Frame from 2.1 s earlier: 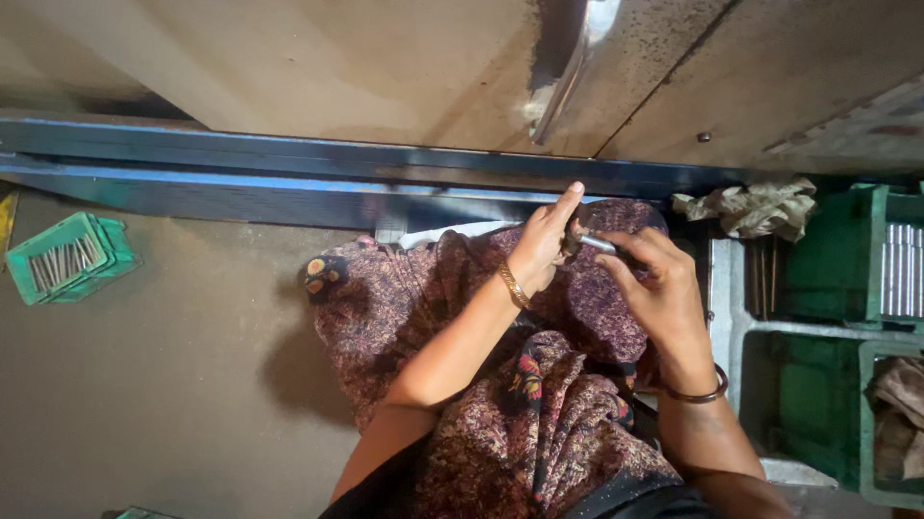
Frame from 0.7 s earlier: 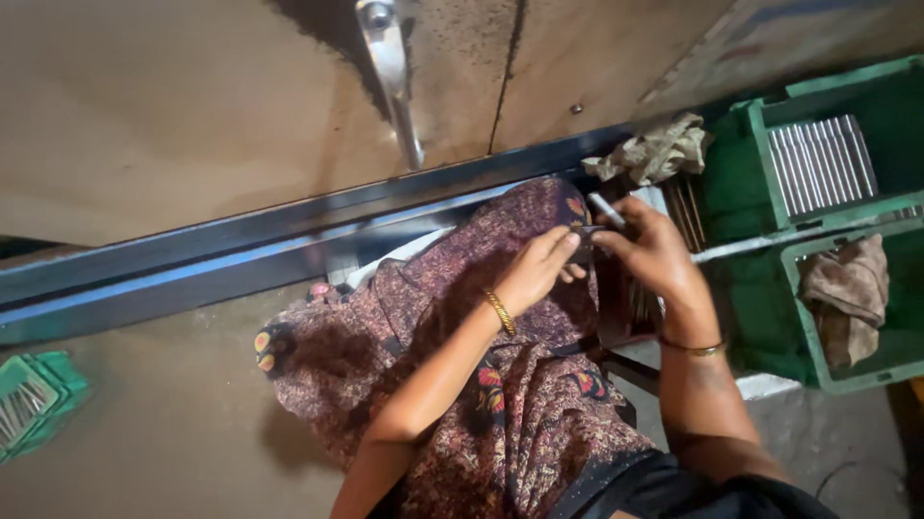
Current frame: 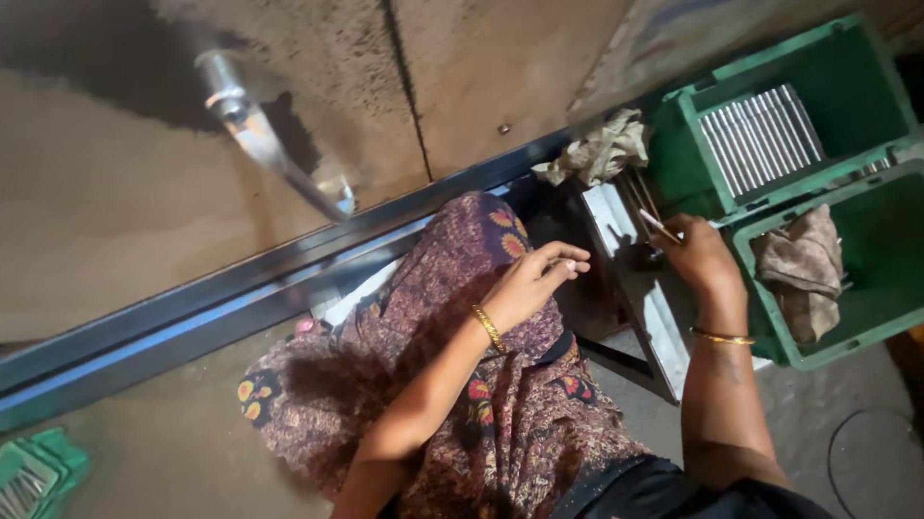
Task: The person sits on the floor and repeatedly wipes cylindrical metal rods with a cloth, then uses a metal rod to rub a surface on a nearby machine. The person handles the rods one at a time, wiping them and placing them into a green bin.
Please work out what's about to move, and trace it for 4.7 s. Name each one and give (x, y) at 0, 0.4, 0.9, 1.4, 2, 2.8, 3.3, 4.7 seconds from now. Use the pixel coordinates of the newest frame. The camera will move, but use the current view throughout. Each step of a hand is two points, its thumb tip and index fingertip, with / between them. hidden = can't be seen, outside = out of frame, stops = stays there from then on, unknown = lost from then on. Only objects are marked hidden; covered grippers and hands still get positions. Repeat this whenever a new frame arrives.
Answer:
steel rod: (660, 226) (775, 92) (755, 129) hidden hidden hidden hidden hidden
stained cream cloth: (599, 150) (599, 150) (599, 150) (599, 150) (637, 136) (455, 237) (433, 239) (452, 255)
left hand: (572, 263)/(583, 257) (564, 263)/(576, 257) (555, 258)/(568, 252) (558, 254)/(570, 245) (527, 241)/(516, 196) (428, 219)/(434, 219) (414, 238)/(435, 212) (474, 232)/(478, 208)
right hand: (653, 239)/(663, 228) (777, 112)/(779, 95) (757, 138)/(748, 117) (688, 111)/(678, 81) (708, 89)/(708, 66) (418, 301)/(397, 243) (422, 317)/(417, 244) (477, 313)/(483, 182)

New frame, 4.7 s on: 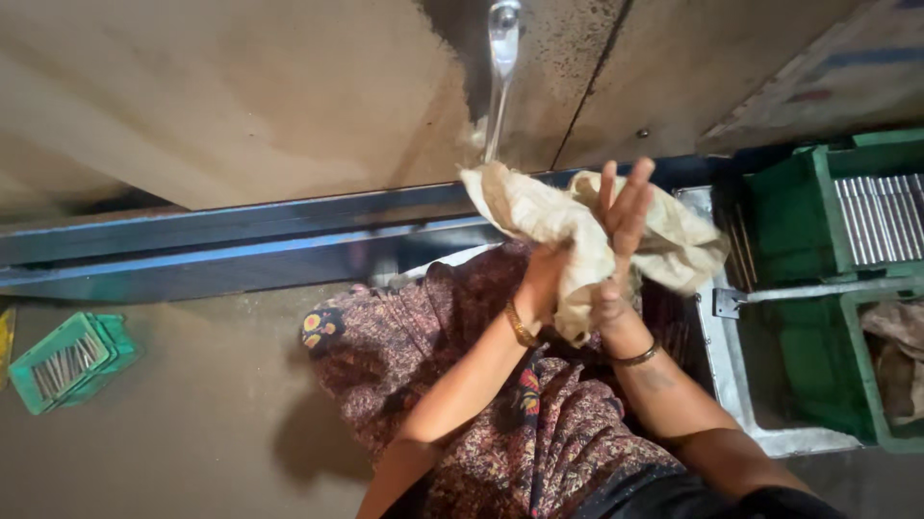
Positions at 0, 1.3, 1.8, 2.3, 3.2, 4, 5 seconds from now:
stained cream cloth: (585, 234) (625, 240) (797, 161) (726, 186) (717, 190) stops
pinkish-beige cloth: (898, 353) (898, 353) (898, 353) (898, 353) (873, 334) (603, 234) (573, 224)
left hand: (585, 232)/(590, 214) (612, 274)/(600, 211) (621, 271)/(628, 256) (623, 285)/(628, 273) (626, 298)/(632, 286) (571, 240)/(597, 234) (529, 203)/(577, 190)
right hand: (604, 286)/(641, 174) (646, 222)/(641, 202) (826, 187)/(833, 166) (686, 200)/(712, 197) (854, 315)/(873, 308) (703, 289)/(709, 286) (730, 282)/(749, 286)

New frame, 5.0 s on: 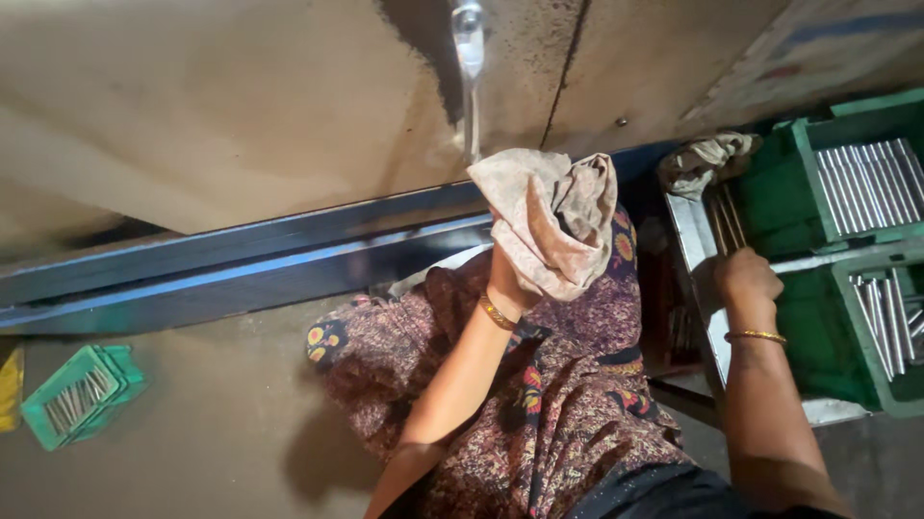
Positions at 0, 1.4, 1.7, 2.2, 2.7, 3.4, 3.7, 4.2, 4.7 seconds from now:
pinkish-beige cloth: (550, 219) (368, 266) (356, 273) (421, 307) (509, 336) (545, 279) (607, 249) (729, 306) (691, 347)
steel rod: hidden (490, 301) (532, 220) (451, 219) (557, 226) hidden hidden hidden (678, 221)
left hand: (506, 200)/(553, 183) (361, 229)/(367, 205) (369, 203)/(408, 177) (471, 221)/(484, 221) (552, 275)/(549, 269) (543, 229)/(522, 187) (602, 265)/(575, 207) (618, 283)/(630, 266) (597, 272)/(597, 233)
right hand: (723, 257)/(742, 259) (516, 312)/(523, 327) (568, 274)/(552, 286) (488, 280)/(490, 270) (536, 232)/(525, 232) (543, 297)/(552, 230) (624, 250)/(624, 220) (718, 303)/(724, 280) (696, 199)/(712, 148)

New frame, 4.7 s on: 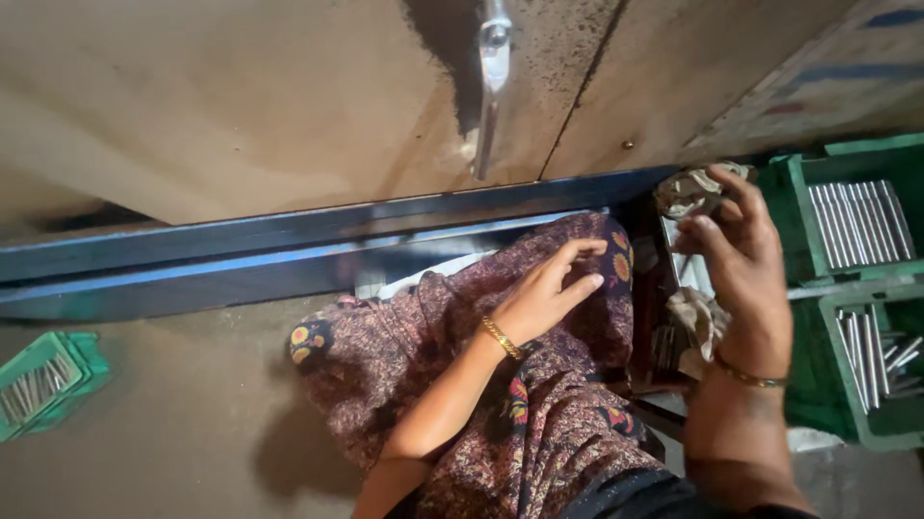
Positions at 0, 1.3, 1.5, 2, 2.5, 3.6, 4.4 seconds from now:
steel rod: (679, 239) (542, 223) (548, 217) outside outside outside outside
left hand: (600, 283)/(602, 245) (477, 268)/(484, 257) (465, 238)/(471, 224) (499, 80)/outside (478, 78)/outside (521, 78)/outside (495, 69)/outside
right hand: (698, 219)/(716, 172) (555, 219)/(515, 213) (564, 216)/(521, 223) outside outside outside outside

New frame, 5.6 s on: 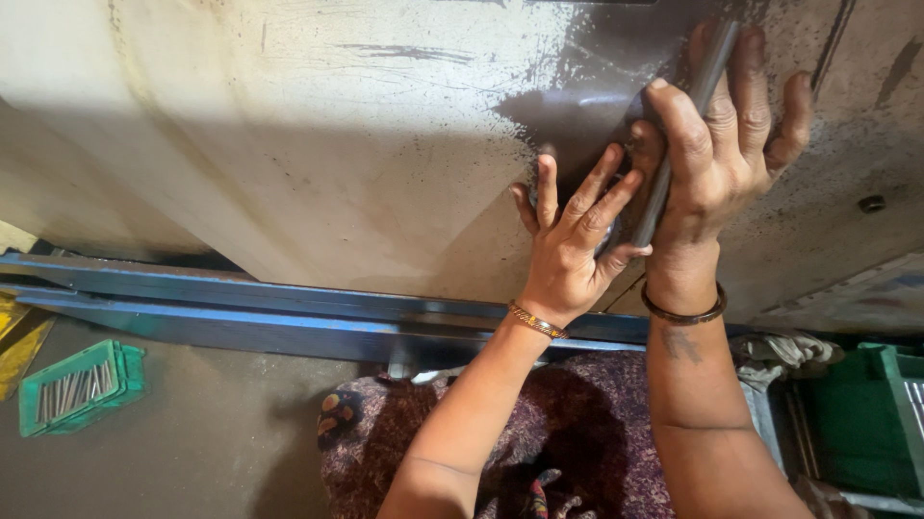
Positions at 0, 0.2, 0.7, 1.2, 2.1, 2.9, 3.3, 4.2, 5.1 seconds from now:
steel rod: (686, 134) (686, 134) (685, 135) (682, 135) (683, 131) (675, 161) (661, 186) (634, 262) (655, 264)
left hand: (646, 251)/(636, 177) (641, 249)/(636, 176) (631, 247)/(637, 178) (628, 243)/(635, 178) (612, 235)/(625, 180) (595, 237)/(627, 179) (613, 223)/(608, 168) (622, 246)/(596, 184) (583, 241)/(599, 187)
right hand: (636, 115)/(652, 88) (636, 119)/(654, 87) (639, 117)/(653, 92) (634, 122)/(651, 90) (643, 106)/(654, 93) (644, 128)/(654, 110) (631, 165)/(650, 127) (607, 276)/(648, 176) (661, 283)/(655, 180)

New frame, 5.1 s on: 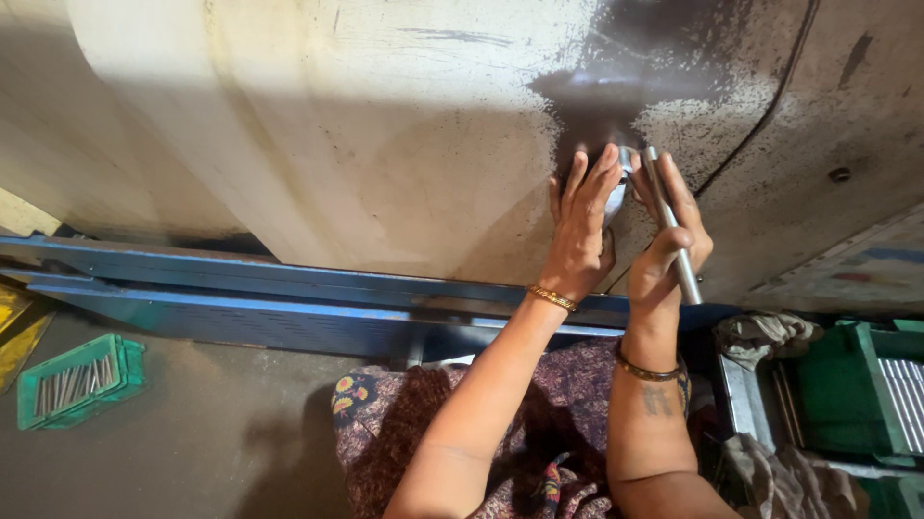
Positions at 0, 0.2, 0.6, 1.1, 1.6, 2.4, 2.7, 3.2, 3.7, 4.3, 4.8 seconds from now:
steel rod: (671, 225) (676, 225) (680, 220) (665, 222) (659, 229) (663, 228) (662, 223) (672, 202) (706, 63) (673, 66) (683, 69)
right hand: (682, 234)/(666, 157) (684, 227)/(666, 156) (674, 190)/(675, 152) (655, 192)/(661, 161) (643, 200)/(659, 164) (651, 195)/(658, 161) (650, 186)/(655, 154) (654, 163)/(657, 129) (664, 42)/outside (650, 44)/outside (645, 38)/outside

